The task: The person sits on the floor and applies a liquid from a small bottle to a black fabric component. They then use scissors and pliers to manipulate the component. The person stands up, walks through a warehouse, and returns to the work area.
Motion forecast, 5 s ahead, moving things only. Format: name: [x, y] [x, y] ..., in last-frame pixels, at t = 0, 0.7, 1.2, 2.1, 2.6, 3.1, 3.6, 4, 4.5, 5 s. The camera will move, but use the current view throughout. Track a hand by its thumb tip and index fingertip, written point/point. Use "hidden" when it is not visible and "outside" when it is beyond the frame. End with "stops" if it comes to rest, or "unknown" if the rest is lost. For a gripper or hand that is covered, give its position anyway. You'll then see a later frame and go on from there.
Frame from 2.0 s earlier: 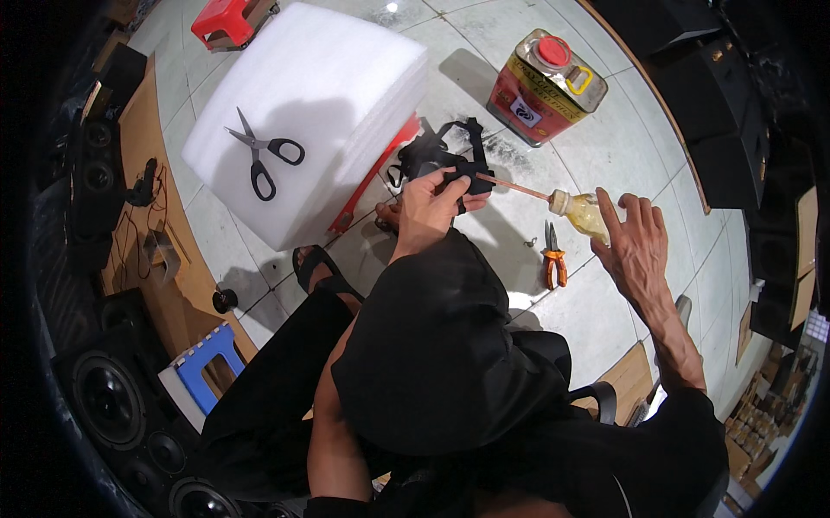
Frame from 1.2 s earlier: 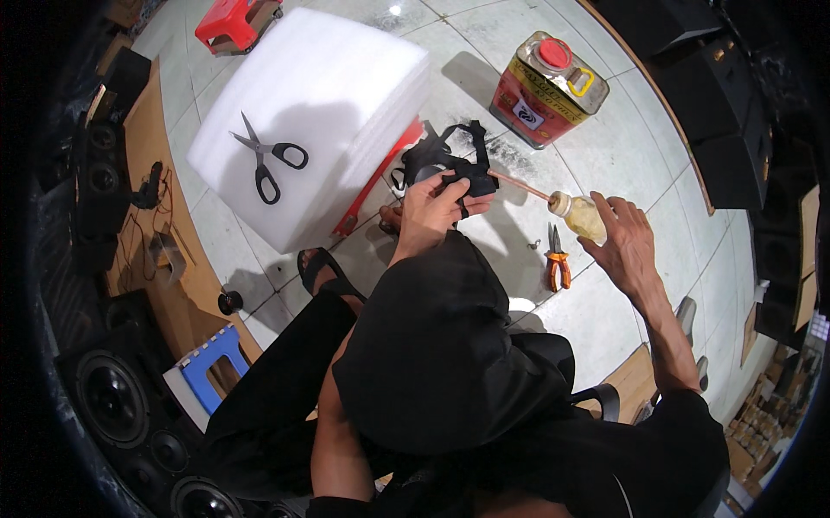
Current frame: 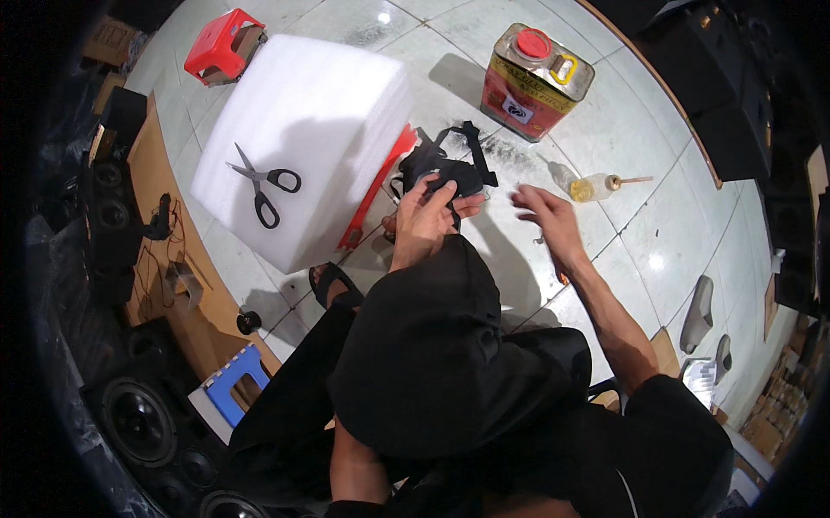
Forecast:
small black fabric piece: [458, 179] [434, 177] [436, 174] [444, 166] [454, 168] [428, 173] [432, 160] [431, 162] [434, 153] [466, 161]
left hand: [446, 185]/[444, 176] [401, 175]/[438, 166] [387, 181]/[428, 168] [387, 182]/[432, 163] [382, 185]/[428, 161] [391, 188]/[428, 166] [379, 187]/[427, 166] [373, 189]/[416, 165] [373, 189]/[422, 163] [384, 189]/[406, 165]
right hand: [529, 194]/[519, 191] [460, 203]/[448, 176] [479, 187]/[464, 166] [461, 173]/[461, 149] [467, 180]/[467, 159] [433, 194]/[433, 171] [441, 179]/[440, 154] [431, 203]/[426, 172] [437, 178]/[437, 152] [479, 168]/[474, 153]

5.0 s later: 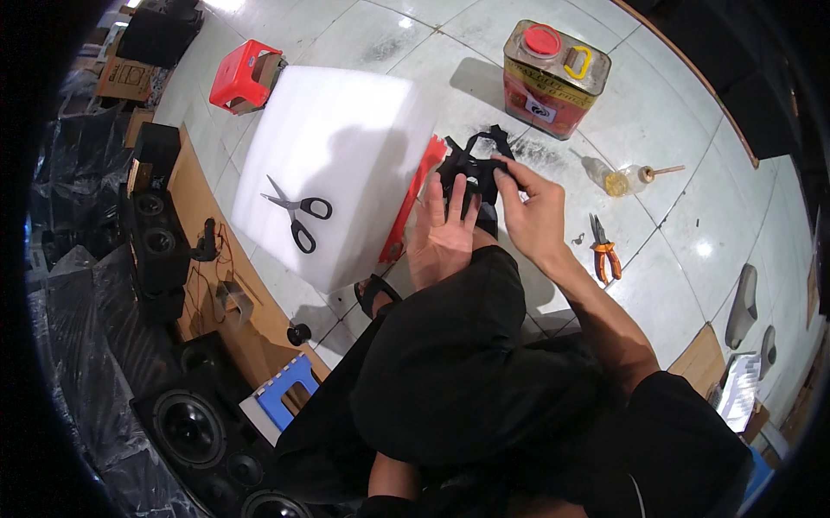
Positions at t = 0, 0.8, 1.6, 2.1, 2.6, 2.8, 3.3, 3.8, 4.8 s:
small black fabric piece: [490, 172] [473, 168] [451, 187] [460, 165] [467, 179] [473, 177] [468, 176] [474, 172] [513, 143]
left hand: [413, 206]/[433, 180] [457, 213]/[457, 180] [441, 221]/[448, 179] [469, 224]/[464, 172] [467, 216]/[437, 171] [467, 219]/[429, 165] [455, 217]/[441, 166] [452, 218]/[452, 168] [469, 224]/[486, 180]
right hand: [503, 178]/[498, 163] [492, 181]/[482, 159] [465, 195]/[447, 168] [467, 155]/[461, 154] [485, 182]/[480, 169] [477, 172]/[472, 168] [475, 160]/[465, 158] [482, 156]/[472, 157] [522, 126]/[509, 120]

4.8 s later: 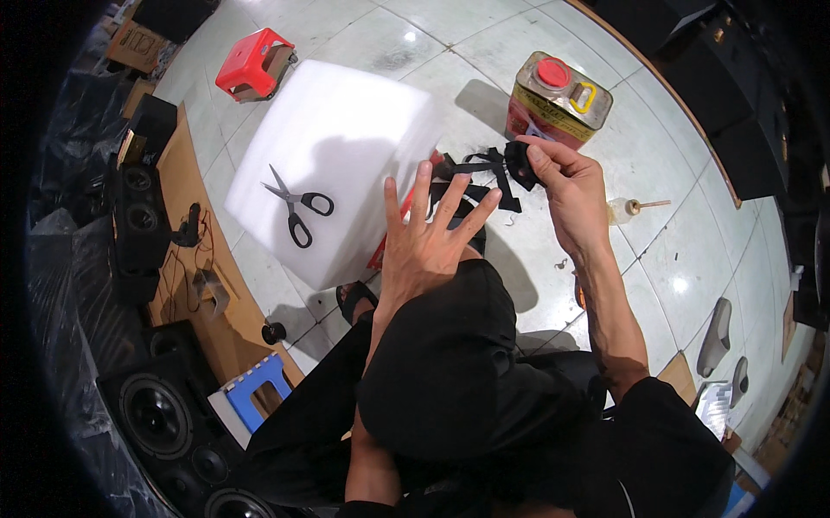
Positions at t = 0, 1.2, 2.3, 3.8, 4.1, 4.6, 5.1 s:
small black fabric piece: [521, 164] [479, 175] [465, 206] [455, 213] [449, 215] hidden hidden
left hand: [470, 235]/[492, 195] [477, 235]/[489, 212] [443, 211]/[441, 204] [438, 211]/[440, 209] [435, 211]/[437, 213] [421, 211]/[421, 210] [434, 211]/[427, 206]
right hand: [531, 150]/[520, 143] [485, 157]/[471, 160] [488, 195]/[478, 193] [477, 215]/[477, 203] [456, 235]/[460, 180] [507, 210]/[489, 181] [534, 194]/[519, 213]

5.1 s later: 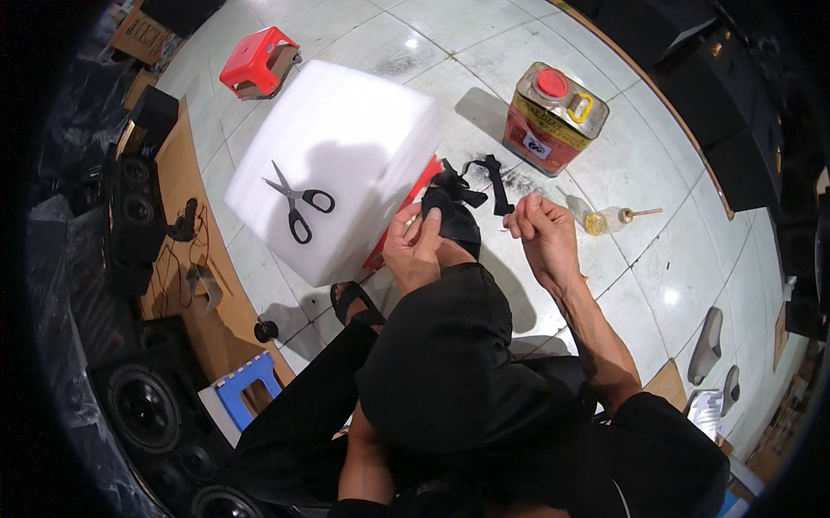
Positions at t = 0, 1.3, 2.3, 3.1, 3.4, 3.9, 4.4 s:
small black fabric piece: hidden [465, 195] [532, 165] hidden hidden hidden hidden
left hand: [432, 213]/[425, 207] [408, 208]/[437, 179] [285, 226]/[334, 243] [291, 216]/[325, 229] [285, 213]/[316, 225] [64, 172]/[90, 167] [273, 322]/[260, 336]
right hand: [530, 198]/[515, 216] [498, 212]/[485, 194] [528, 170]/[532, 155] [537, 236]/[543, 249] [581, 247]/[587, 255] [426, 246]/[427, 239] [422, 240]/[435, 239]

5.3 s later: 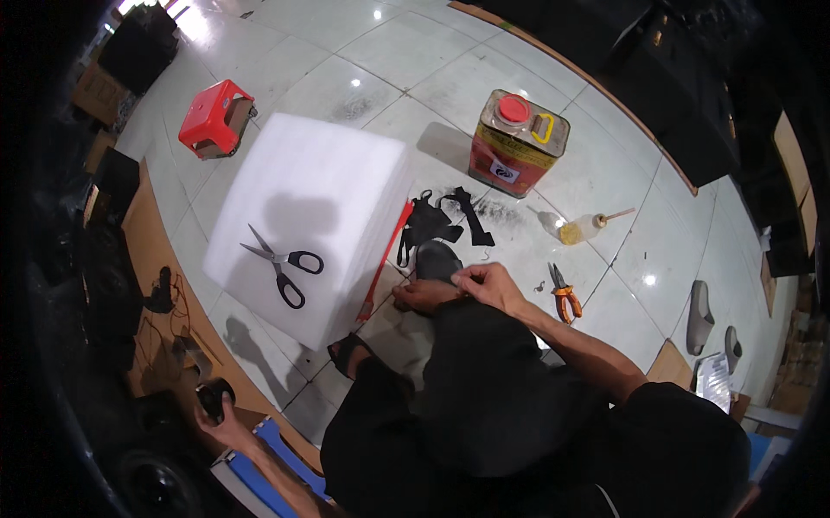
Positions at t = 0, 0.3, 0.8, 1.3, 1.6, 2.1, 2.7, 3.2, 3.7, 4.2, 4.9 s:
small black cup: [215, 398] [326, 260] [565, 125] [571, 124] [559, 120] [565, 105] [570, 82] [565, 77] [559, 127] stops
left hand: [226, 392]/[197, 397] [337, 296]/[255, 226] [448, 257]/[389, 183] [425, 255]/[384, 203] [431, 253]/[395, 204] stops
right hand: [457, 279]/[456, 283] [406, 293]/[402, 201] [549, 148]/[575, 117] [556, 138]/[581, 127] [544, 131]/[568, 131] [549, 115]/[574, 111] [556, 83]/[566, 94] [550, 81]/[560, 86] [544, 140]/[574, 120] [552, 147]/[585, 128] [462, 285]/[461, 287]

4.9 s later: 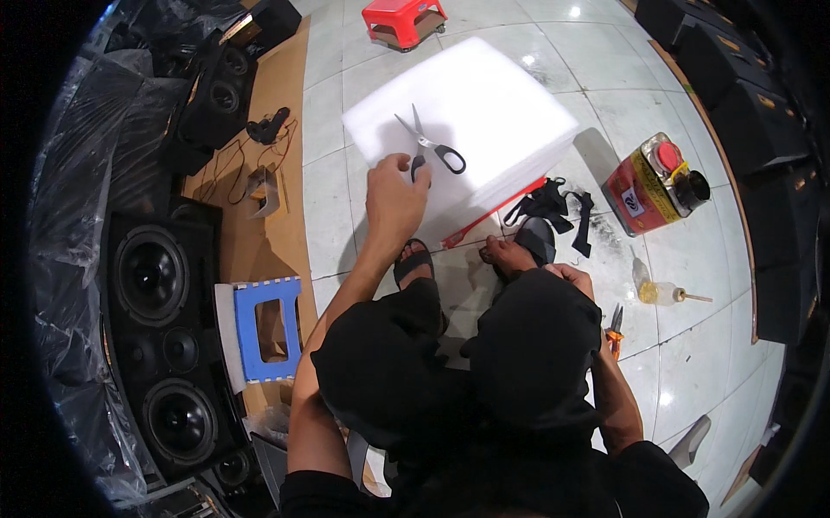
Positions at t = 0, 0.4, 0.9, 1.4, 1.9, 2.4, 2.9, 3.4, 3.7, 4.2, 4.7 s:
black-handled scissors: [424, 142] [431, 144] [413, 58] [368, 57] [363, 98] [339, 118] [324, 114] [347, 109] [373, 96] [372, 78] [372, 76]
left hand: [428, 166]/[406, 158] [435, 170]/[417, 166] [382, 106]/[379, 92] [353, 96]/[352, 69] [356, 115]/[355, 103] [334, 112]/[341, 96] [306, 109]/[329, 86] [315, 108]/[340, 82] [355, 129]/[365, 91] [365, 135]/[373, 101] [365, 130]/[381, 110]
right hand: [551, 268]/[547, 271] [571, 254]/[570, 255] [468, 87]/[474, 87] [405, 99]/[409, 109] [407, 149]/[422, 145] [390, 168]/[413, 135] [406, 172]/[396, 114] [416, 164]/[388, 78] [432, 138]/[410, 74] [428, 124]/[427, 63] [424, 127]/[433, 71]

